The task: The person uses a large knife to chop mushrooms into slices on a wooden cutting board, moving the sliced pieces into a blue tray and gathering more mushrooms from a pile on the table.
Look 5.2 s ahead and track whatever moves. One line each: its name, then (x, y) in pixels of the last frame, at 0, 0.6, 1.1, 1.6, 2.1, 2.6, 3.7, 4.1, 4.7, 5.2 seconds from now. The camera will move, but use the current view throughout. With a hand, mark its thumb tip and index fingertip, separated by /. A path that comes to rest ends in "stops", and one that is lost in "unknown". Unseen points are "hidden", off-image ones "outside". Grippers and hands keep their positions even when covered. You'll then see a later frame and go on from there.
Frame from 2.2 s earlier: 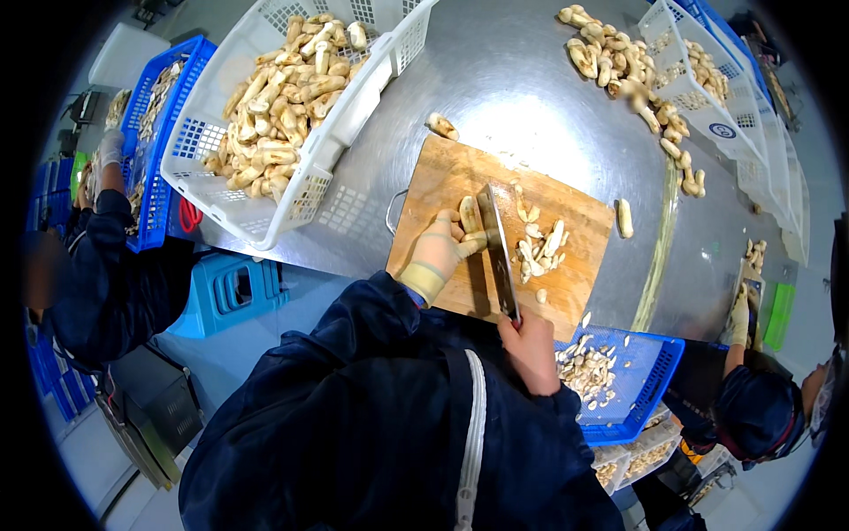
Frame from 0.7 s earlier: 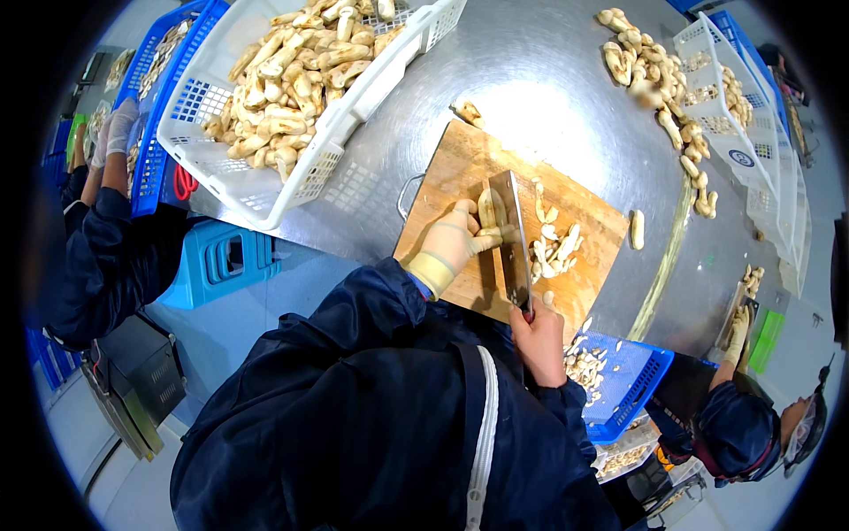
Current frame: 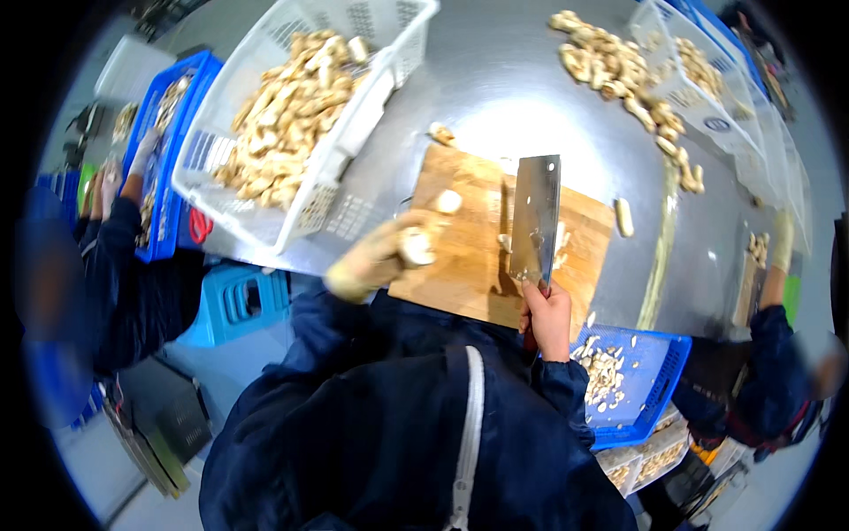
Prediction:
steel cleaver with red handle: (535, 220) (597, 266) (601, 277) (605, 272) (585, 249) (502, 252) (483, 256) (542, 238) (558, 238) (534, 243)
straight pale mushroom: (624, 218) (624, 218) (616, 216) (487, 224) (496, 242) (482, 243) (472, 248) (480, 245) hidden hidden
left hand: (411, 237)/(431, 219) (542, 183)/(553, 159) (607, 207)/(609, 203) (481, 214)/(489, 210) (496, 253)/(488, 230) (484, 250)/(472, 254) (478, 245)/(471, 250) (487, 244)/(466, 230) (269, 121)/(256, 100) (436, 140)/(442, 138)
right hand: (526, 281)/(527, 294) (568, 308)/(563, 314) (567, 308)/(561, 315) (575, 304)/(571, 311) (563, 308)/(560, 317) (502, 316)/(504, 314) (493, 323)/(499, 321) (529, 292)/(526, 302) (543, 288)/(540, 299) (521, 300)/(519, 307)

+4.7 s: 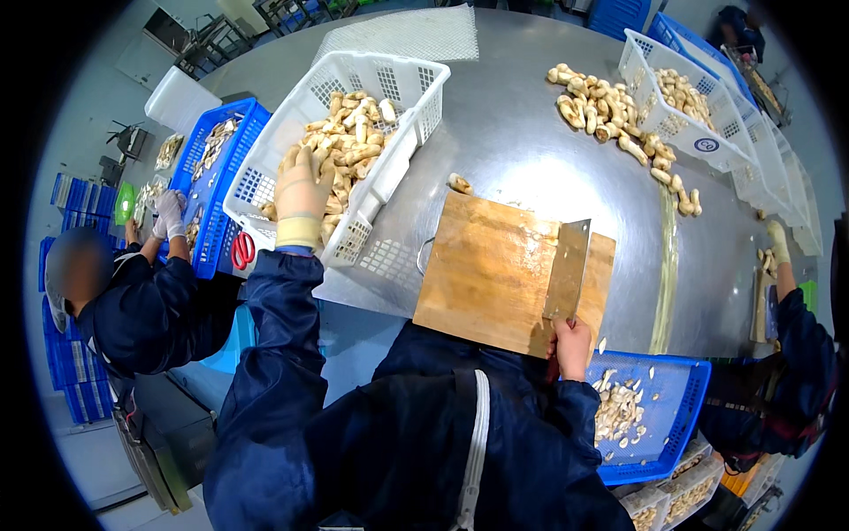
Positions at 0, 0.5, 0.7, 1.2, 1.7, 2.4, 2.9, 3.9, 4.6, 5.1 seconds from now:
steel cleaver with red handle: (568, 271) (546, 277) (550, 281) (536, 274) (511, 276) (515, 286) (514, 286) (597, 278) (621, 342) (638, 326)
short brownish mushroom: (459, 183) (466, 188) (468, 190) (481, 227) (495, 270) (495, 272) (495, 273) hidden hidden hidden
heap of mushroom slices: (567, 278) (566, 277) (566, 277) (566, 277) (566, 277) (566, 277) (566, 277) (562, 280) (624, 415) (624, 415)
left hand: (324, 162)/(314, 143) (460, 192)/(466, 191) (465, 194)/(470, 192) (491, 231)/(498, 228) (494, 268)/(490, 263) (498, 269)/(488, 267) (498, 269)/(490, 269) (312, 177)/(295, 158) (467, 228)/(464, 198) (485, 246)/(489, 216)
right hand: (556, 318)/(554, 328) (536, 329)/(534, 337) (541, 332)/(541, 334) (532, 326)/(532, 333) (508, 333)/(510, 336) (516, 343)/(521, 354) (516, 344)/(522, 357) (579, 323)/(574, 332) (592, 370)/(586, 377) (613, 357)/(608, 363)

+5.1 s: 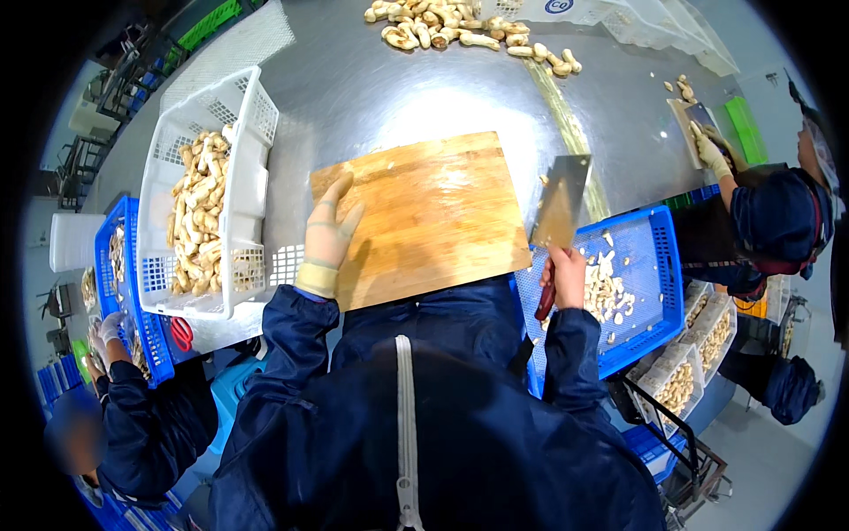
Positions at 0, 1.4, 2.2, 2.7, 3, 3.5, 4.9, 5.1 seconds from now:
steel cleaver with red handle: (561, 202) (651, 340) (642, 349) (654, 349) (629, 250) (464, 22) (438, 50) outside
heap of mushroom slices: (604, 288) (604, 288) (604, 288) (595, 302) (586, 286) stops
pile of whole mushrooms: (431, 23) (431, 23) (431, 23) (431, 23) (431, 23) (423, 21) (437, 100) (444, 97)
left hand: (358, 207)/(348, 177) (656, 313)/(670, 346) (544, 246)/(548, 232) (555, 331)/(588, 305) (510, 197)/(509, 198) (401, 112)/(381, 89) (386, 65)/(396, 76) (353, 37)/(357, 34)
right hand: (551, 244)/(549, 253) (633, 392)/(628, 373) (623, 383)/(607, 396) (640, 385)/(623, 391) (612, 305)/(605, 310) (489, 31)/(496, 30) (487, 56)/(489, 53) (448, 3)/(454, 3)

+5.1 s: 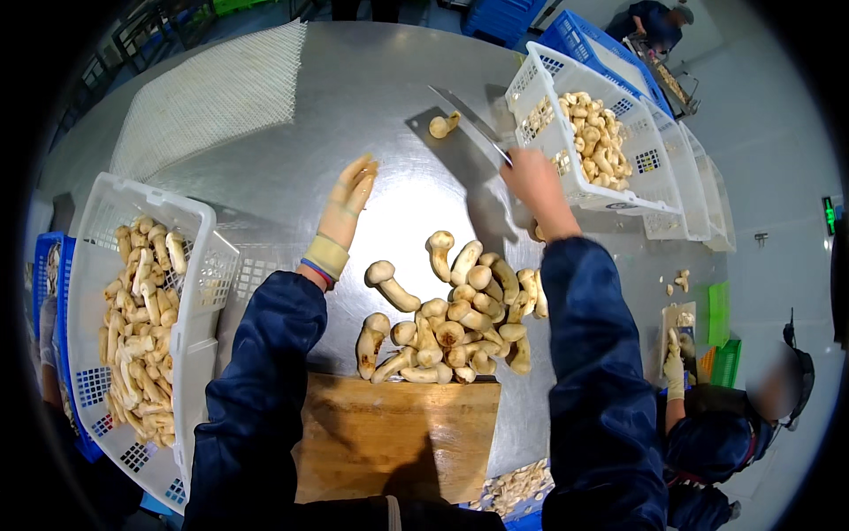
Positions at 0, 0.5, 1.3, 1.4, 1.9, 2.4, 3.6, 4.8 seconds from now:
steel cleaver with red handle: (466, 117) (559, 274) (527, 285) (523, 303) (537, 402) (417, 449) (407, 439) (377, 484)
pile of whole mushrooms: (451, 319) (451, 319) (463, 320) (463, 332) (457, 341) stops
curved round-capped mushroom: (444, 125) (373, 270) hidden hidden hidden hidden hidden hidden
slender pale mushroom: hidden hidden hidden hidden hidden (375, 435) (394, 450) (349, 463)
left hand: (368, 176)/(375, 162) (392, 196)/(385, 166) (491, 261)/(494, 246) (484, 283)/(488, 269) (422, 341)/(417, 314) (357, 443)/(371, 433) (392, 455)/(386, 446) (371, 460)/(359, 458)
right hand: (506, 163)/(512, 163) (584, 335)/(588, 312) (562, 339)/(564, 327) (565, 358)/(566, 345) (510, 463)/(508, 466) (427, 497)/(425, 496) (441, 482)/(444, 476) (409, 530)/(412, 523)

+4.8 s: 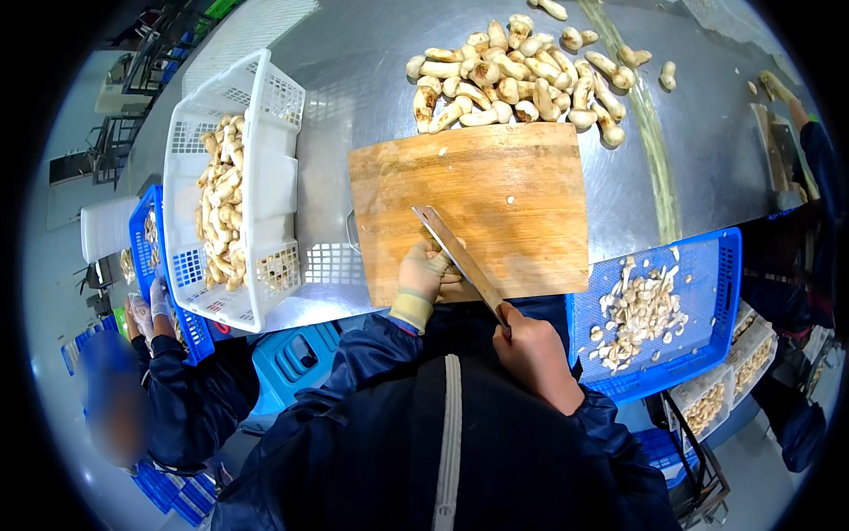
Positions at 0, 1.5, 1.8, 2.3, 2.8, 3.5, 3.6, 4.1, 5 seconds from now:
steel cleaver with red handle: (458, 258) (533, 196) (534, 197) (497, 206) (477, 226) (452, 221) (453, 221) (456, 215) (460, 260)
large brown-streaked mushroom: (424, 106) hidden (383, 114) (420, 200) (424, 215) (444, 226) (445, 227) (452, 229) (440, 217)
left hand: (458, 243)/(448, 248) (457, 100)/(439, 91) (403, 113)/(396, 100) (423, 217)/(418, 199) (423, 233)/(415, 207) (443, 236)/(431, 230) (444, 235)/(432, 230) (447, 230)/(440, 231) (442, 222)/(447, 216)
right hand: (499, 327)/(503, 316) (544, 260)/(549, 256) (547, 259)/(547, 267) (520, 272)/(522, 270) (514, 288)/(519, 290) (484, 281)/(494, 279) (484, 281)/(494, 279) (491, 279)/(489, 258) (501, 334)/(500, 307)

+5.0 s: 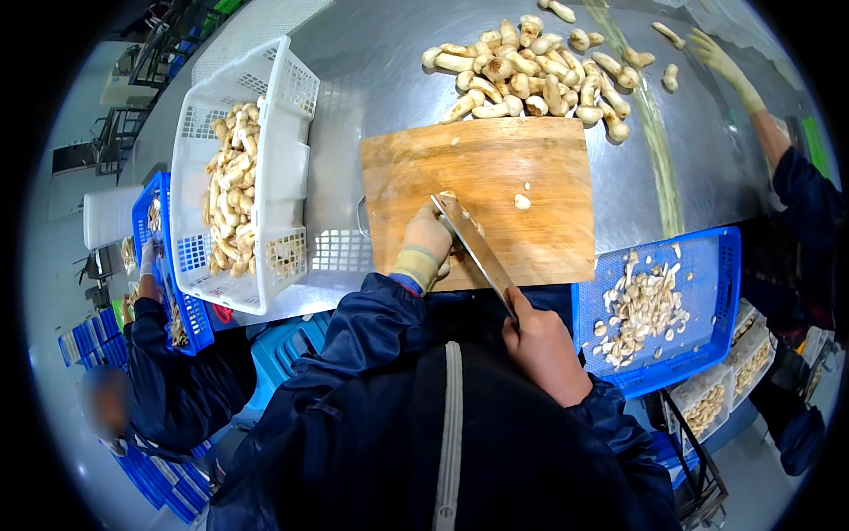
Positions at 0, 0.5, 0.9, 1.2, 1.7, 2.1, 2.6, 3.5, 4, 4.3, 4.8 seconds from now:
steel cleaver with red handle: (471, 246) (506, 183) (515, 188) (510, 190) (532, 200) (538, 202) (498, 192) (481, 209) (479, 177) (460, 209) (445, 248)
large brown-streaked mushroom: (448, 207) (457, 218) (358, 183) (190, 179) hidden hidden hidden hidden hidden hidden hidden
small slender mushroom: (442, 267) (435, 257) (361, 237) hidden hidden hidden hidden hidden hidden hidden hidden
pale capped mushroom: hidden hidden hidden hidden hidden (466, 97) (461, 225) (465, 209) (442, 196) (462, 218) (443, 215)
left hand: (451, 212)/(456, 207) (446, 220)/(451, 215) (339, 190)/(361, 166) (196, 187)/(189, 180) (430, 89)/(424, 71) (464, 108)/(464, 107) (467, 213)/(478, 196) (450, 220)/(453, 213) (447, 205)/(445, 194) (461, 220)/(449, 216) (451, 225)/(447, 219)
right hand: (510, 320)/(510, 293) (528, 246)/(530, 243) (536, 249)/(537, 235) (536, 251)/(537, 243) (540, 263)/(542, 249) (545, 263)/(547, 253) (523, 251)/(525, 257) (518, 268)/(522, 270) (503, 241)/(507, 239) (494, 267)/(493, 252) (482, 312)/(489, 293)

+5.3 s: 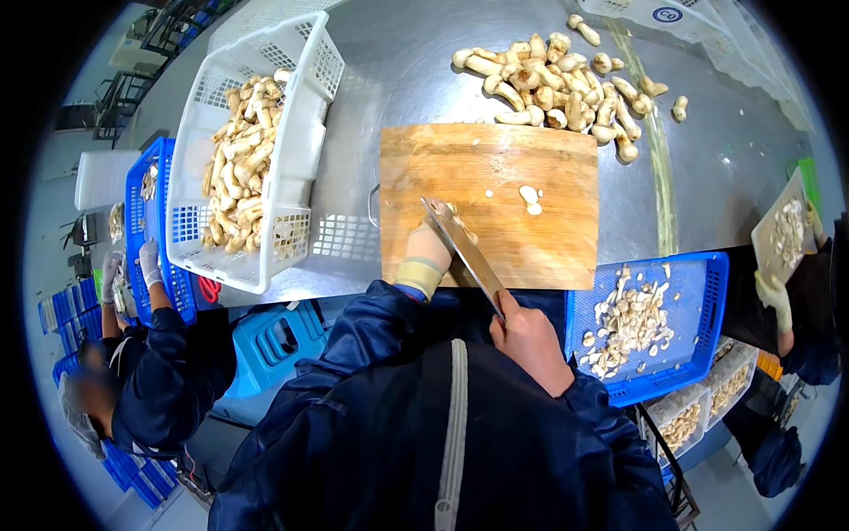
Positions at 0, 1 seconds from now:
steel cleaver with red handle: (463, 250) (577, 209)
left hand: (465, 228)/(461, 221) (540, 133)/(523, 112)
right hand: (496, 315)/(502, 298) (570, 274)/(566, 276)

